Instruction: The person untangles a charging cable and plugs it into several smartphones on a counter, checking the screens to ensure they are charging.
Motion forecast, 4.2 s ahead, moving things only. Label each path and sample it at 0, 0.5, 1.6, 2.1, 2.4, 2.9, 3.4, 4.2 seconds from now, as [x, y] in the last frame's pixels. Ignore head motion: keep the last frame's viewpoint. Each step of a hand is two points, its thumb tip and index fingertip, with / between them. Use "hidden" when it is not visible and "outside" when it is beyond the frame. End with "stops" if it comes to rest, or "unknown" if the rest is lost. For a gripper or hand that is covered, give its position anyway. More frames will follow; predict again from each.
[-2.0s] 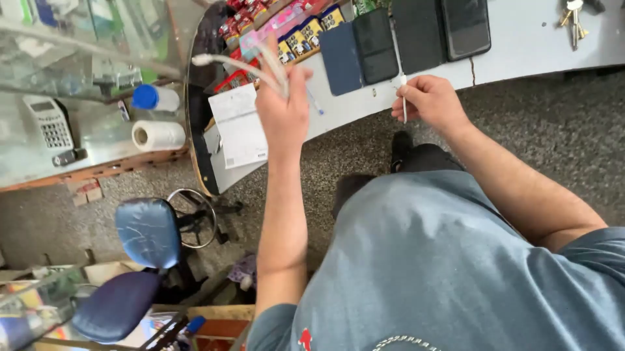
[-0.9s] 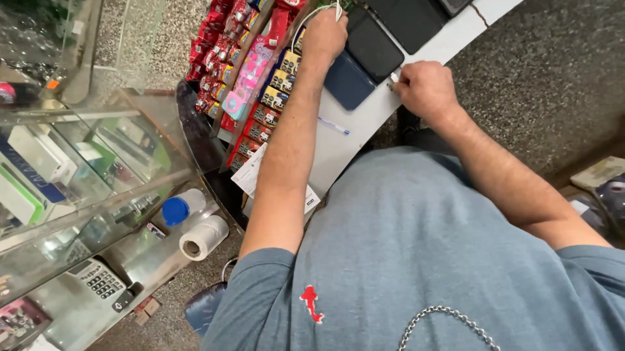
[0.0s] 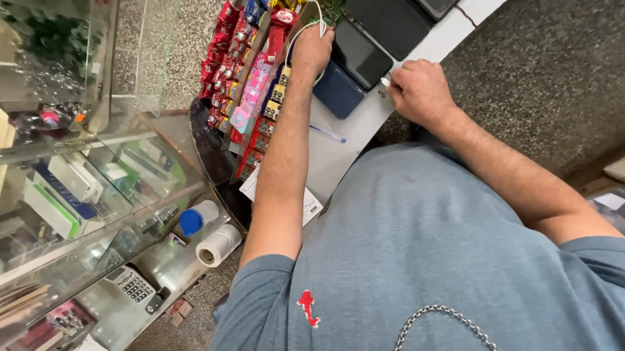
smartphone in blue flip case: [352, 68] [352, 69] [340, 80] [344, 77] stops
white charger with coiled cable: [311, 27] [310, 27] [290, 179] [284, 180] [314, 175] [330, 176] [323, 180] [312, 180]
white charging cable: [386, 82] [383, 82] hidden [396, 99] stops
left hand: [331, 31]/[332, 31] [332, 30]/[331, 31] [299, 175]/[311, 165] [300, 187]/[313, 186] [334, 191]/[341, 183] [350, 188]/[357, 183] [343, 192]/[349, 184] [320, 195]/[337, 192]
right hand: [390, 88]/[398, 86] [387, 85]/[399, 87] [341, 76]/[354, 49] [376, 71]/[382, 53] [390, 82]/[377, 78] [382, 69]/[369, 67] [378, 82]/[367, 79] [386, 76]/[374, 68]

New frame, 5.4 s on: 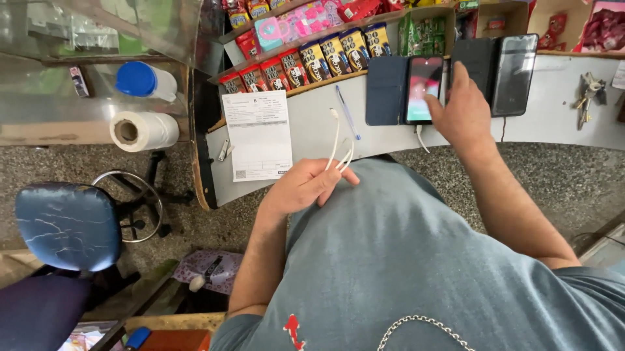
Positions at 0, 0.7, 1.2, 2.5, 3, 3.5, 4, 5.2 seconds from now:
smartphone in blue flip case: [405, 91] [461, 89] [490, 80] [434, 19] [431, 11] [428, 6] [420, 7] [419, 13]
white charger with coiled cable: [339, 154] [351, 127] [415, 89] [392, 94] [390, 91] [388, 88] [384, 88] [383, 97]
white charging cable: [422, 140] [441, 137] [436, 138] [425, 126] [422, 122] [419, 120] [414, 120] [412, 130]
left hand: [341, 169]/[357, 183] [371, 137]/[378, 126] [435, 108]/[445, 61] [413, 55]/[415, 42] [412, 49]/[415, 38] [409, 45]/[411, 31] [408, 46]/[403, 31] [402, 58]/[399, 46]
right hand: [427, 95]/[461, 64] [442, 116]/[497, 71] [451, 115]/[547, 83] [488, 36]/[485, 4] [488, 24]/outside [455, 45]/outside [425, 73]/[444, 31] [419, 81]/[437, 35]

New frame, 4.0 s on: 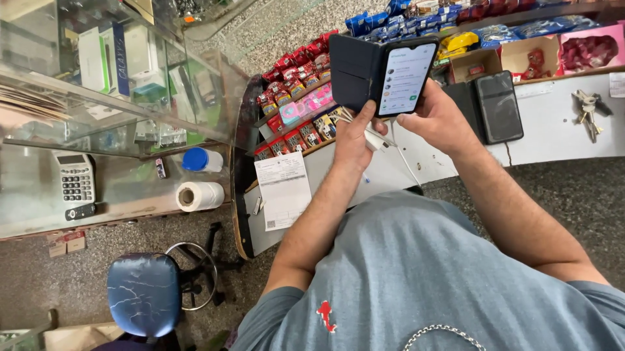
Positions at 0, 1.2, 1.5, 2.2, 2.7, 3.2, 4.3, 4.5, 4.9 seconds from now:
smartphone in blue flip case: [382, 75] [382, 80] [383, 79] [386, 75] [386, 73] [389, 72] [392, 82] stops
white charger with coiled cable: [368, 135] [369, 141] [369, 141] [371, 139] [370, 139] [373, 138] [378, 145] stops
left hand: [377, 102]/[373, 93] [375, 111]/[371, 104] [375, 112]/[370, 102] [378, 109]/[375, 100] [378, 110]/[376, 107] [379, 108]/[382, 103] [381, 114]/[384, 119] [381, 112]/[385, 123] [382, 111]/[384, 116]
right hand: [396, 118]/[401, 87] [392, 125]/[396, 90] [391, 124]/[394, 92] [392, 118]/[400, 90] [394, 118]/[399, 91] [404, 115]/[400, 87] [405, 120]/[406, 89] [409, 121]/[408, 87] [415, 115]/[405, 89]

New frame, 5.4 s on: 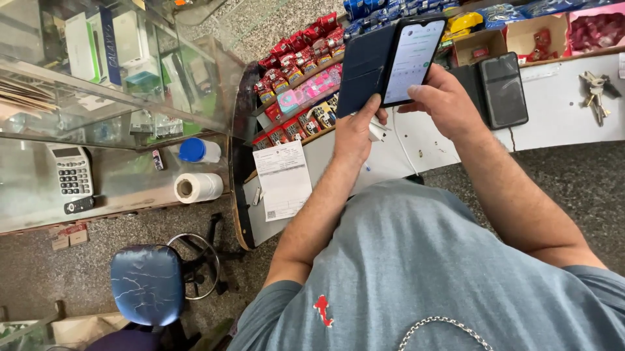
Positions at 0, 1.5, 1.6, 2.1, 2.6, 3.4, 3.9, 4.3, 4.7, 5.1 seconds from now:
left hand: [378, 97]/[379, 102] [375, 98]/[374, 92] [376, 97]/[378, 101] [381, 101]/[382, 102] [376, 101]/[375, 96] [375, 99]/[372, 92] [375, 98]/[374, 93] [376, 98]/[373, 90] stops
right hand: [412, 89]/[403, 71] [418, 90]/[400, 72] [422, 83]/[401, 67] [404, 84]/[403, 71] [396, 91]/[399, 70] [405, 91]/[401, 63] [405, 92]/[402, 65] [406, 93]/[402, 64] [401, 88]/[405, 63] [406, 86]/[401, 68]

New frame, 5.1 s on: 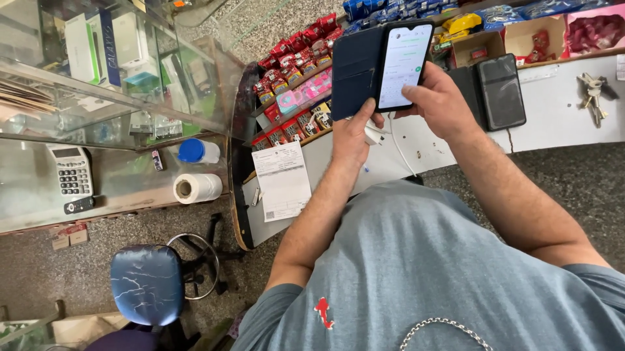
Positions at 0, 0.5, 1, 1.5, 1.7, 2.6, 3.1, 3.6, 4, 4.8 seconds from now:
left hand: [373, 101]/[368, 90] [373, 101]/[371, 93] [373, 102]/[367, 90] [374, 101]/[372, 94] [376, 99]/[376, 103] [376, 98]/[377, 102] [378, 96]/[379, 102] [377, 103]/[376, 97] [379, 101]/[380, 102] [382, 100]/[385, 106]
right hand: [404, 88]/[398, 70] [403, 96]/[398, 70] [412, 85]/[399, 67] [405, 101]/[401, 73] [405, 105]/[399, 80] [407, 95]/[402, 78] [409, 88]/[403, 77] [397, 93]/[401, 73] [403, 87]/[400, 71] [404, 101]/[407, 75]

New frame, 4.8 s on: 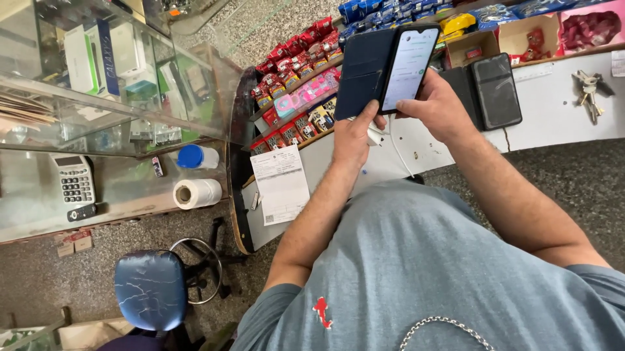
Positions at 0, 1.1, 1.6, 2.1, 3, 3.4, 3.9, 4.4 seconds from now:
right hand: [398, 103]/[400, 77] [399, 101]/[398, 78] [393, 97]/[399, 72] [396, 95]/[401, 75] [410, 95]/[396, 84] [406, 100]/[394, 84] [404, 95]/[396, 84] [402, 88]/[397, 83]

